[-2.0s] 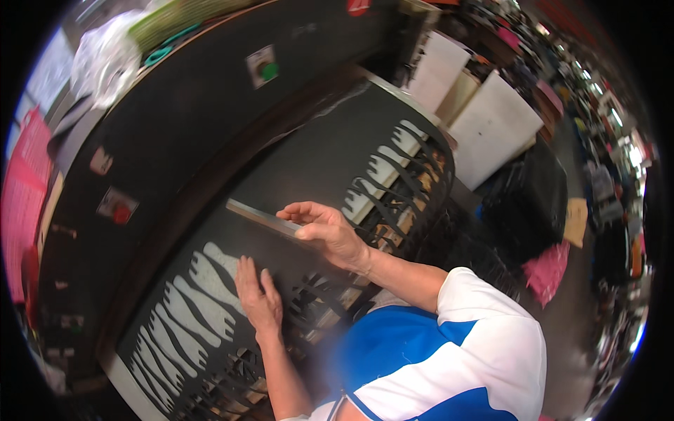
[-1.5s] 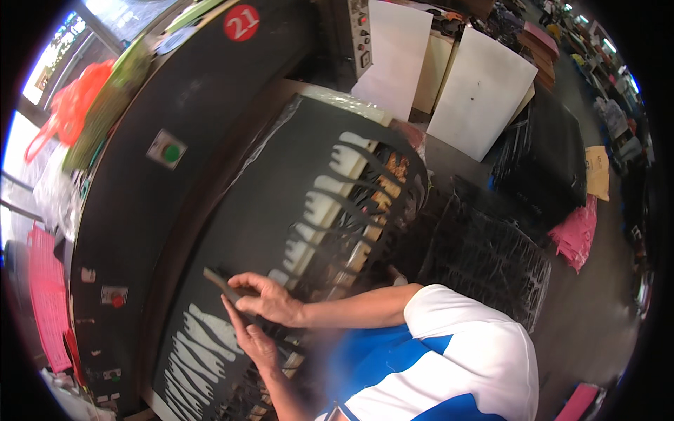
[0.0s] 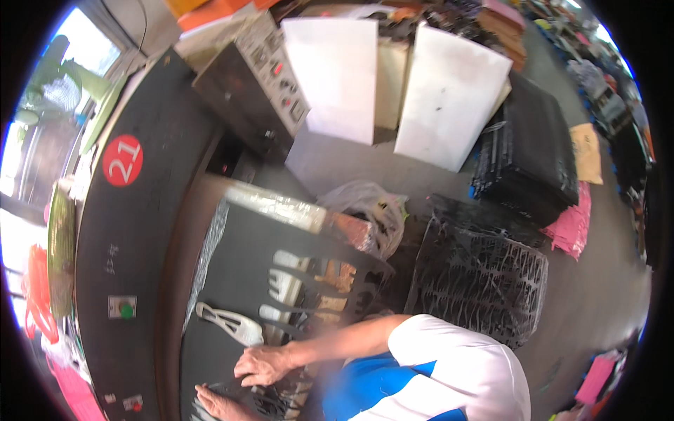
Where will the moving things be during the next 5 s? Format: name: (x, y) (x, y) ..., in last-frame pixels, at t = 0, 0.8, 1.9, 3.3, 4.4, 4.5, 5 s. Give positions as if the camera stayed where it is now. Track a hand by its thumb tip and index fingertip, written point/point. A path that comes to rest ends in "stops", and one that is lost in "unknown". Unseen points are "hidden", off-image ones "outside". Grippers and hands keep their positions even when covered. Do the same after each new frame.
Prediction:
metal cutting die: (230, 323) (210, 346) (200, 314) (195, 409) stops
large black sheet with cut-outs: (221, 358) (221, 358) (221, 358) (221, 358) (221, 358) (221, 358) (232, 391)
sliding press table with white cutting board: (263, 363) (263, 363) (263, 363) (263, 363) (263, 363) (263, 363) (266, 381)
left hand: (194, 386)/(201, 381) outside outside outside (176, 418)/(177, 415) (176, 420)/(178, 418) outside
right hand: (246, 387)/(242, 377) (226, 389)/(216, 378) (199, 366)/(187, 345) outside stops

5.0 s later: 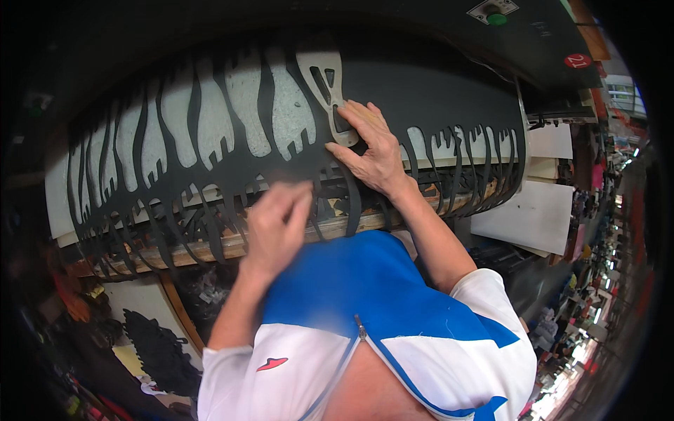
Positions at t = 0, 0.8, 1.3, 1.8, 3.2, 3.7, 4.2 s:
metal cutting die: (327, 93) hidden hidden hidden (282, 132) (296, 155) (326, 213)
large black sheet with cut-outs: (321, 142) (301, 128) (313, 114) (303, 107) (298, 153) stops
sliding press table with white cutting board: (311, 174) (296, 153) (309, 138) (302, 137) (268, 213) stops
left hand: (305, 197)/(307, 185) (289, 176)/(290, 170) (271, 141)/(271, 136) (268, 142)/(267, 136) (234, 103)/(236, 83) (265, 151)/(298, 123) (135, 145)/(130, 140)
right hand: (332, 147)/(342, 110) (320, 120)/(324, 121) (434, 89)/(433, 91) (374, 127)/(373, 123) (262, 126)/(279, 78) (280, 190)/(297, 128) (334, 239)/(378, 168)

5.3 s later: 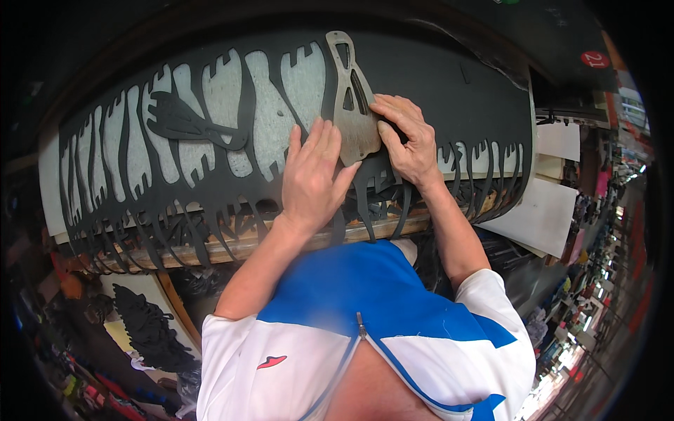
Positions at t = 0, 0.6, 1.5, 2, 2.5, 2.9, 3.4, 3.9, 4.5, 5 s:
metal cutting die: (352, 100) (377, 118) hidden hidden (389, 78) (382, 93) (461, 66) (381, 120) (394, 123) (385, 120)
large black sheet with cut-outs: (329, 116) (341, 148) (385, 53) (360, 62) (350, 107) (280, 137) stops
sliding press table with white cutting board: (316, 189) (319, 191) (363, 84) (351, 81) (331, 129) (325, 171) stops
black slotted cut piece: (192, 122) (192, 122) (192, 122) (192, 122) (192, 122) (192, 122) (192, 122) (192, 122) (192, 122) (215, 112)
black slotted cut piece: hidden hidden hidden hidden hidden hidden (475, 92) (384, 160) (239, 171) (214, 139)
left hand: (350, 165)/(336, 128) (333, 243)/(336, 241) (362, 80)/(356, 81) (357, 93)/(349, 95) (362, 182)/(354, 188) (363, 113)/(367, 91) (371, 120)/(367, 99) (393, 174)/(376, 127) (207, 189)/(215, 173) (189, 134)/(174, 118)
right hand: (383, 124)/(373, 104) (376, 177)/(403, 132) (446, 86)/(446, 84) (436, 98)/(437, 91) (453, 147)/(456, 139) (368, 136)/(372, 106) (492, 84)/(464, 55) (406, 157)/(399, 109) (397, 162)/(397, 113) (235, 130)/(241, 99)

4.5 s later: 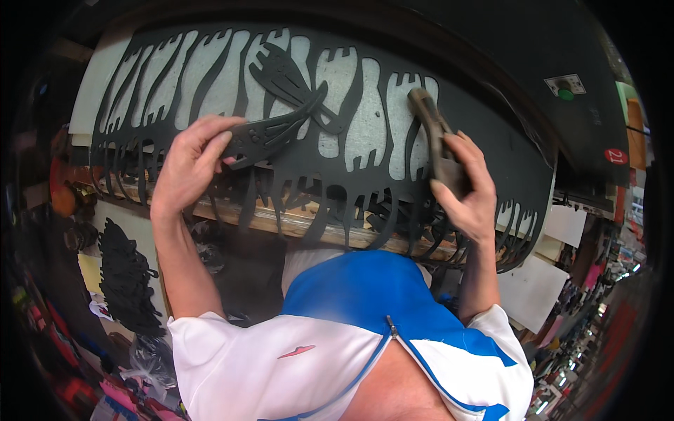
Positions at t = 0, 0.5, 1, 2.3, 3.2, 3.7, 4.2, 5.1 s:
black slotted cut piece: (290, 82) (268, 70) (265, 75) hidden hidden hidden hidden hidden
black slotted cut piece: (272, 133) (256, 95) (267, 90) hidden hidden hidden hidden hidden
left hand: (230, 137)/(245, 125) (234, 78)/(224, 59) (223, 110)/(216, 93) (82, 216)/(73, 207) (165, 108)/(159, 88) (123, 53)/(133, 42) (174, 75)/(181, 66) (206, 75)/(208, 68)
right hand: (437, 179)/(451, 133) (283, 92)/(300, 67) (267, 129)/(272, 102) (199, 158)/(196, 153) unknown

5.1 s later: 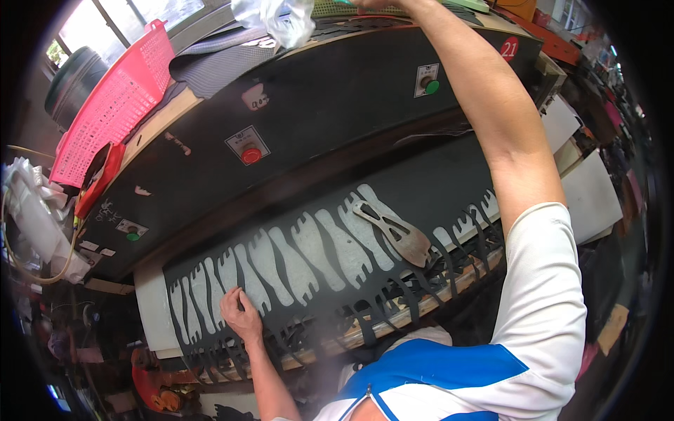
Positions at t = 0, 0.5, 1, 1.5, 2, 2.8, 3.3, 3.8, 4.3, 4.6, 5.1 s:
metal cutting die: (395, 233) (395, 233) (395, 233) (395, 233) (392, 228) (337, 341) outside outside outside stops
teal-handled scissors: (348, 3) (382, 188) (404, 255) (503, 235) (482, 221) (465, 228) (435, 218) (436, 207) (429, 209) (431, 213) (429, 215)
left hand: (241, 294)/(239, 289) (258, 288)/(255, 274) (407, 260)/(413, 250) (482, 250)/(469, 238) (423, 241)/(393, 229) (372, 356)/(333, 345) outside outside outside stops
right hand: outside (393, 195)/(388, 188) (423, 278)/(426, 245) (501, 248)/(494, 236) (480, 236)/(480, 228) (458, 236)/(457, 228) (440, 216)/(442, 208) (433, 202)/(450, 191) (431, 207)/(450, 202) (431, 210)/(451, 204) (430, 215)/(451, 208)

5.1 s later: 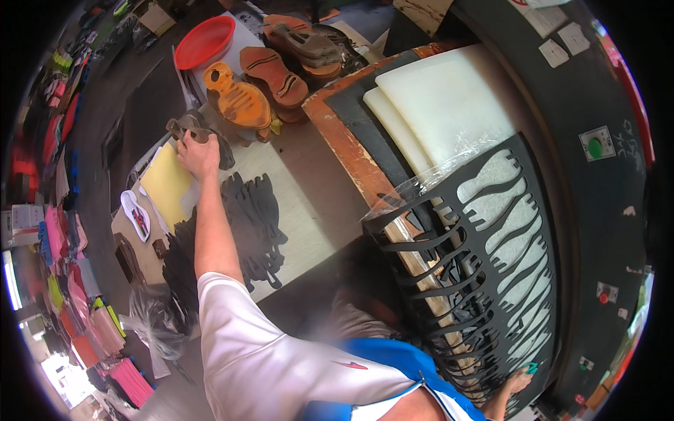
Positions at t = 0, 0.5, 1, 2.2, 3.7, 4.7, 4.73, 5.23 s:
metal cutting die: (198, 135) (280, 170) hidden hidden hidden hidden hidden hidden
teal-handled scissors: (533, 368) (536, 353) (540, 360) outside outside outside stops
large black sheet with cut-outs: (516, 305) (516, 305) (516, 305) (516, 305) (533, 394) stops
left hand: (209, 135)/(187, 130) (351, 145)/(341, 131) (516, 386)/(525, 378) (505, 417)/(508, 409) (519, 405)/(513, 407) stops
right hand: (529, 366)/(528, 375) (530, 353)/(534, 359) (538, 363)/(536, 358) outside outside outside stops

